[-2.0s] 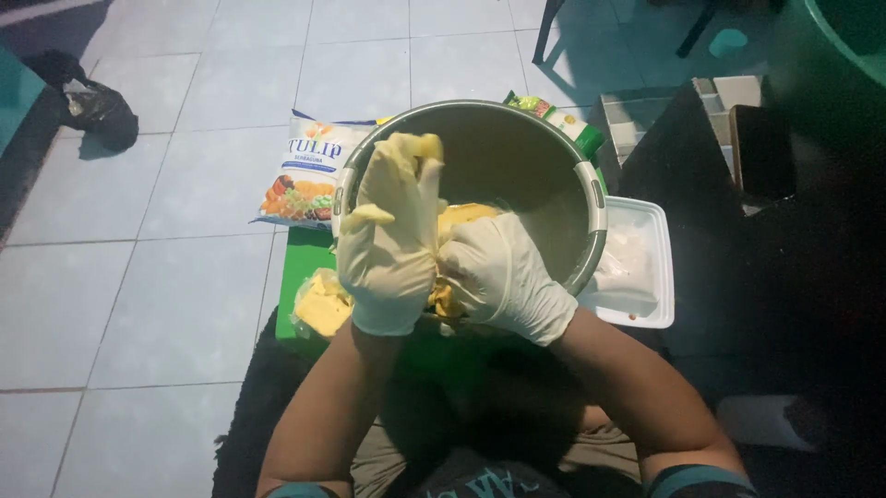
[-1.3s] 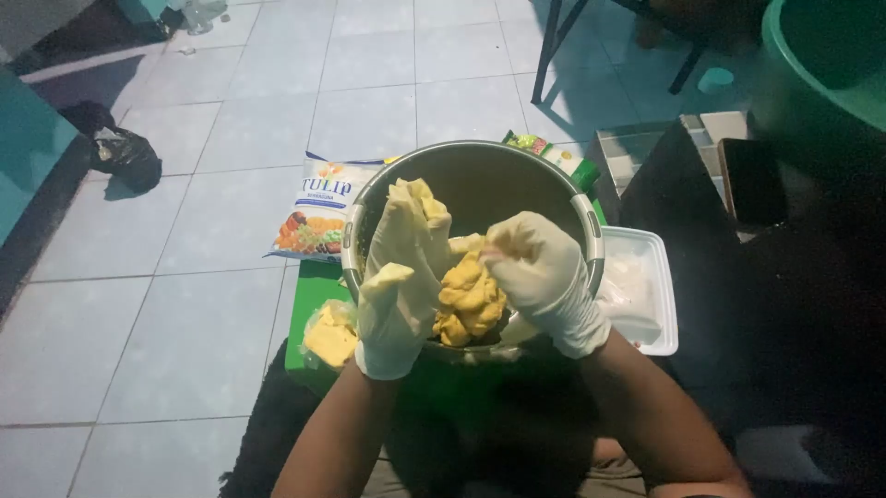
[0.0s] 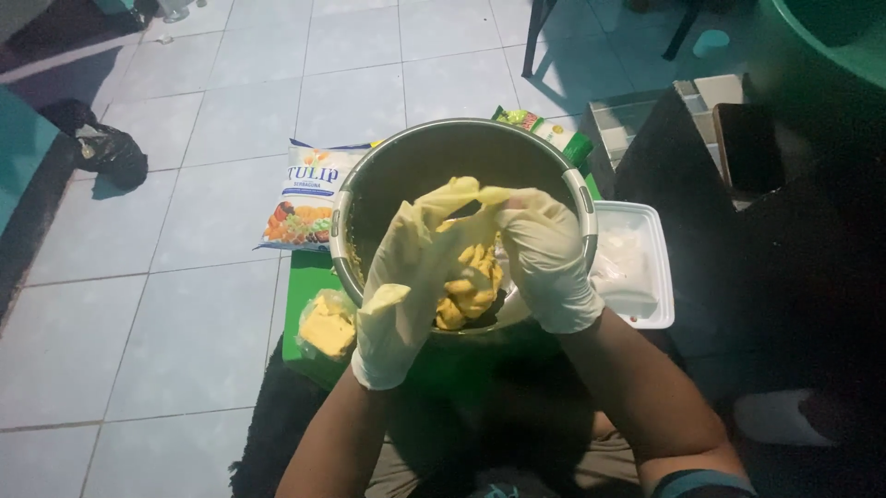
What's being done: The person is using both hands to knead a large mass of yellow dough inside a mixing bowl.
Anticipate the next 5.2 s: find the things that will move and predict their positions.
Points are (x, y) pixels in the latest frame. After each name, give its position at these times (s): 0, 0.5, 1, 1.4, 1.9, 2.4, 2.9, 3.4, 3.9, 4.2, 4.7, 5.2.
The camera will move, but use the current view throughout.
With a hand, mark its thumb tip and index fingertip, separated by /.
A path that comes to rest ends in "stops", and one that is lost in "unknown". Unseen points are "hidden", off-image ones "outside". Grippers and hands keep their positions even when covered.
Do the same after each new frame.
left hand: (404, 281)/(438, 205) (408, 289)/(436, 211) (357, 311)/(338, 272) (323, 360)/(293, 332) (354, 343)/(334, 317) (348, 340)/(333, 319) (374, 317)/(376, 293) (461, 287)/(464, 278) (450, 221)/(459, 196) (467, 203)/(448, 220) (477, 205)/(453, 239) (499, 246)/(482, 252)
right hand: (469, 214)/(469, 210) (477, 225)/(474, 220) (490, 269)/(493, 261) (494, 273)/(502, 266) (507, 287)/(518, 265) (487, 271)/(501, 277) (490, 271)/(497, 265) (491, 269)/(501, 271) (496, 269)/(507, 268) (495, 279)/(501, 265) (497, 285)/(504, 268) (499, 285)/(513, 260)

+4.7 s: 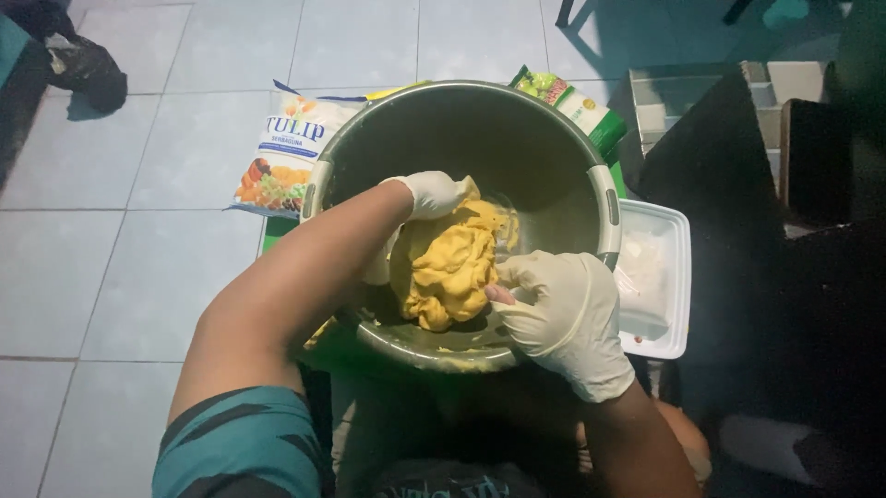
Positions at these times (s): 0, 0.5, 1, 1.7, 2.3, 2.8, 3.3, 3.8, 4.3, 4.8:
yellow dough: (450, 263) (445, 280) (450, 259) (453, 264) (444, 279) (420, 258) (392, 244) (403, 238) (427, 245) (430, 244)
large grey mixing bowl: (460, 224) (458, 220) (451, 219) (454, 220) (445, 216) (432, 214) (413, 210) (402, 204) (412, 204) (405, 207)
left hand: (481, 190)/(449, 223) (500, 239)/(481, 241) (505, 148)/(488, 170) (499, 189)/(477, 215) (521, 246)/(498, 245) (437, 178)/(410, 192) (350, 282)/(338, 269) (360, 290)/(340, 277) (365, 293)/(344, 281) (362, 292)/(340, 285)
right hand: (490, 292)/(502, 268) (494, 290)/(514, 260) (495, 271)/(506, 283) (503, 288)/(518, 267) (491, 268)/(502, 258) (473, 260)/(488, 284) (389, 294)/(380, 275) (387, 305)/(387, 282) (423, 241)/(411, 231) (386, 204)/(377, 197)

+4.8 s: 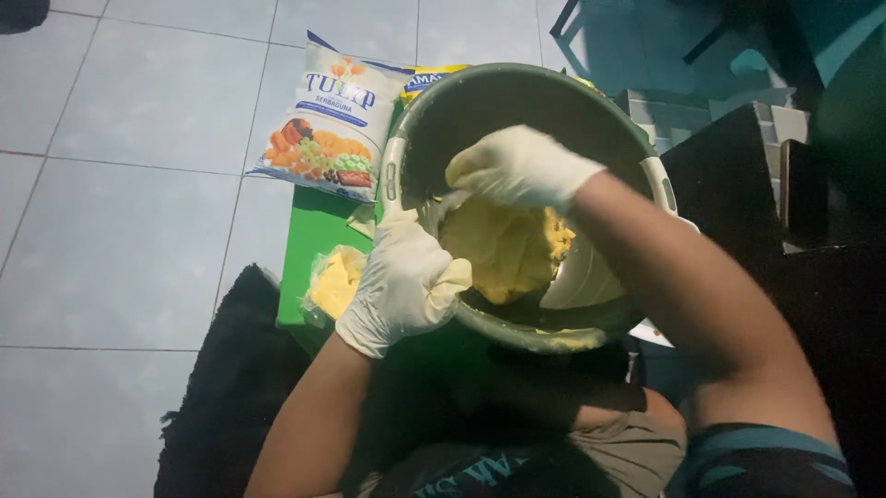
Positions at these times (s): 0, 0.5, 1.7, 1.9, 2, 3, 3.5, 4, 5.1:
yellow dough: (504, 242) (511, 225) (512, 221) (513, 216) (512, 209) (503, 242) (514, 204) (516, 214) (558, 214)
large grey mixing bowl: (527, 206) (530, 207) (529, 209) (529, 209) (527, 208) (526, 209) (528, 206) (529, 207) (551, 209)
left hand: (470, 289)/(441, 280) (463, 286)/(436, 272) (463, 282)/(437, 275) (463, 286)/(437, 272) (464, 289)/(436, 274) (462, 294)/(436, 274) (467, 286)/(437, 272) (465, 284)/(436, 273) (539, 289)/(533, 274)
right hand: (474, 198)/(452, 189) (444, 271)/(466, 268) (487, 292)/(480, 277) (478, 278)/(486, 268) (477, 266)/(492, 258) (474, 237)/(437, 219) (450, 270)/(472, 255) (452, 227)/(461, 221) (585, 235)/(598, 202)

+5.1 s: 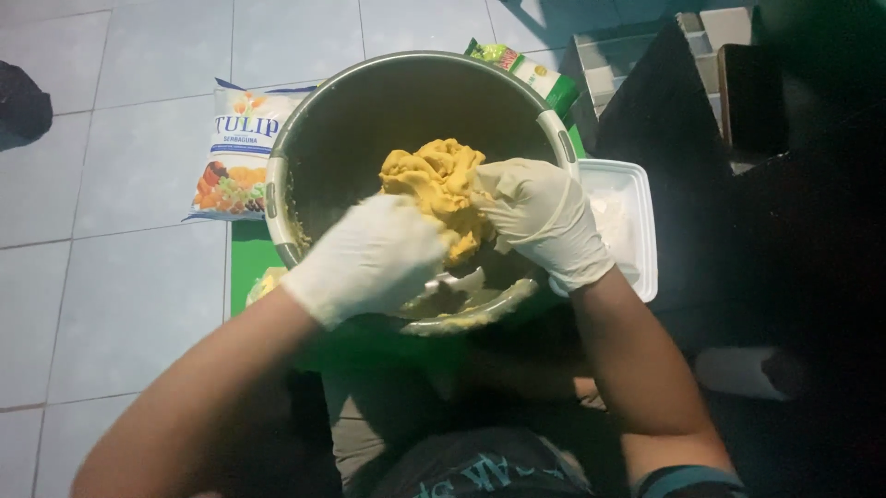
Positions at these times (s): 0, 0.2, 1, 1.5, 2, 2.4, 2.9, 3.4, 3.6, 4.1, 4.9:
yellow dough: (436, 194) (438, 191) (434, 186) (427, 199) (427, 202) (430, 179) (420, 177) (421, 200) (422, 202) (418, 170) (411, 166)
left hand: (436, 271)/(423, 258) (467, 258)/(458, 257) (498, 204)/(495, 220) (458, 217)/(445, 201) (441, 206)/(441, 187) (438, 227)/(430, 222) (476, 237)/(464, 239) (450, 199)/(436, 202) (449, 198)/(435, 186) (477, 228)/(455, 229) (459, 198)/(455, 198)
right hand: (462, 208)/(473, 172) (457, 205)/(473, 169) (487, 191)/(499, 180) (488, 199)/(500, 196) (487, 202)/(500, 200) (482, 204)/(499, 196) (480, 199)/(500, 188) (479, 209)/(503, 205) (481, 212)/(506, 208) (487, 203)/(501, 199) (487, 204)/(501, 206)

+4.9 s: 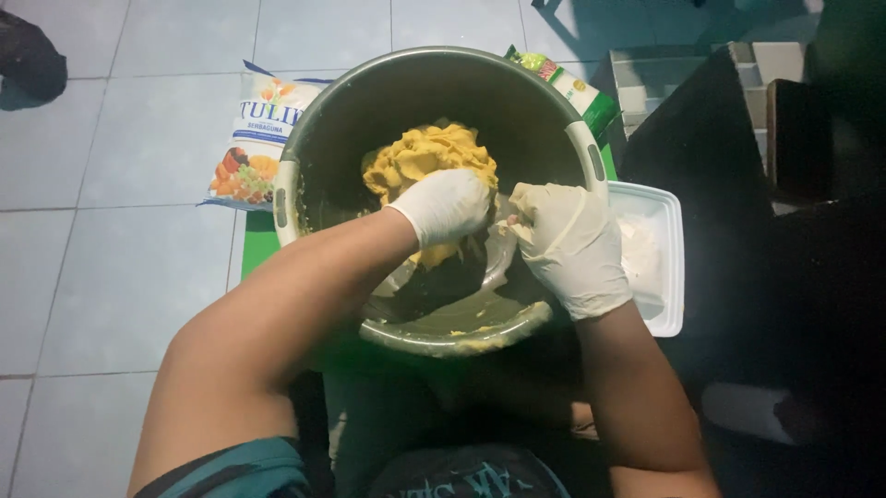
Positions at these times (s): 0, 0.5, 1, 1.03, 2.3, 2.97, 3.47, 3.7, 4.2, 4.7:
yellow dough: (429, 169) (438, 202) (431, 166) (431, 168) (445, 183) (433, 177) (433, 174) (441, 195) (424, 216) (384, 211)
large grey mixing bowl: (440, 201) (442, 202) (440, 197) (441, 199) (450, 199) (449, 204) (448, 203) (449, 206) (449, 210) (384, 229)
left hand: (475, 206)/(470, 206) (464, 185)/(453, 180) (469, 219)/(453, 228) (468, 219)/(452, 228) (440, 192)/(424, 199) (457, 211)/(441, 226) (452, 191)/(438, 212) (458, 198)/(453, 203) (354, 217)/(362, 214) (290, 258)/(312, 264)
right hand: (508, 218)/(522, 222) (509, 217)/(521, 218) (509, 209)/(521, 211) (509, 210)/(522, 213) (498, 217)/(522, 222) (494, 230)/(522, 227) (500, 224)/(524, 226) (499, 224)/(518, 226) (498, 229)/(511, 223) (421, 117)/(398, 117)

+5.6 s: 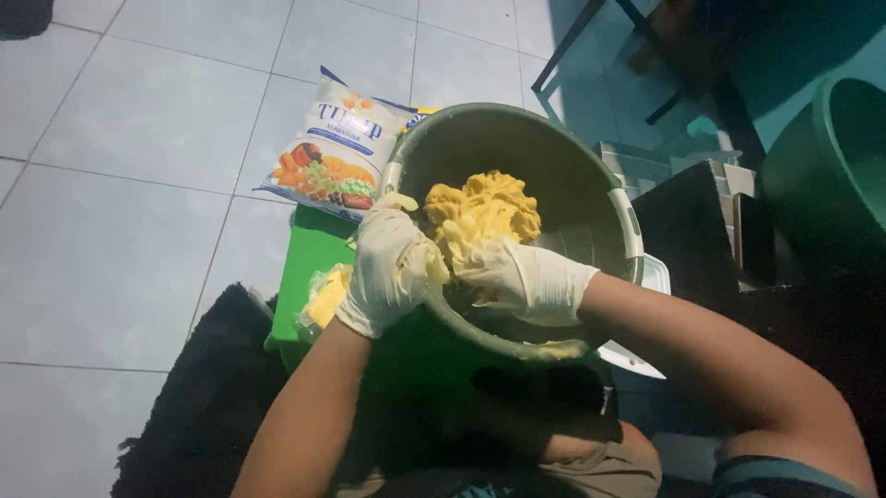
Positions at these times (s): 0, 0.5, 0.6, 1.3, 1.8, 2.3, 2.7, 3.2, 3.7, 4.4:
yellow dough: (482, 221) (479, 228) (477, 227) (486, 220) (486, 236) (483, 243) (485, 260) (496, 256) (505, 265) (505, 265)
large grey mixing bowl: (511, 230) (507, 229) (510, 230) (513, 229) (514, 231) (511, 238) (514, 237) (527, 241) (531, 242) (516, 240)
left hand: (428, 245)/(434, 252) (426, 251)/(429, 258) (428, 251)/(430, 257) (436, 244)/(431, 246) (437, 246)/(431, 250) (439, 257)/(433, 249) (433, 244)/(429, 248) (433, 242)/(430, 253) (463, 240)/(460, 243) (478, 263)/(442, 272)
right hand: (470, 306)/(450, 276) (466, 148)/(460, 165) (437, 168)/(443, 174) (456, 296)/(464, 287) (511, 230)/(493, 205) (471, 176)/(474, 190) (464, 220)/(449, 218) (494, 309)/(475, 278) (644, 327)/(617, 238) (823, 346)/(824, 275)

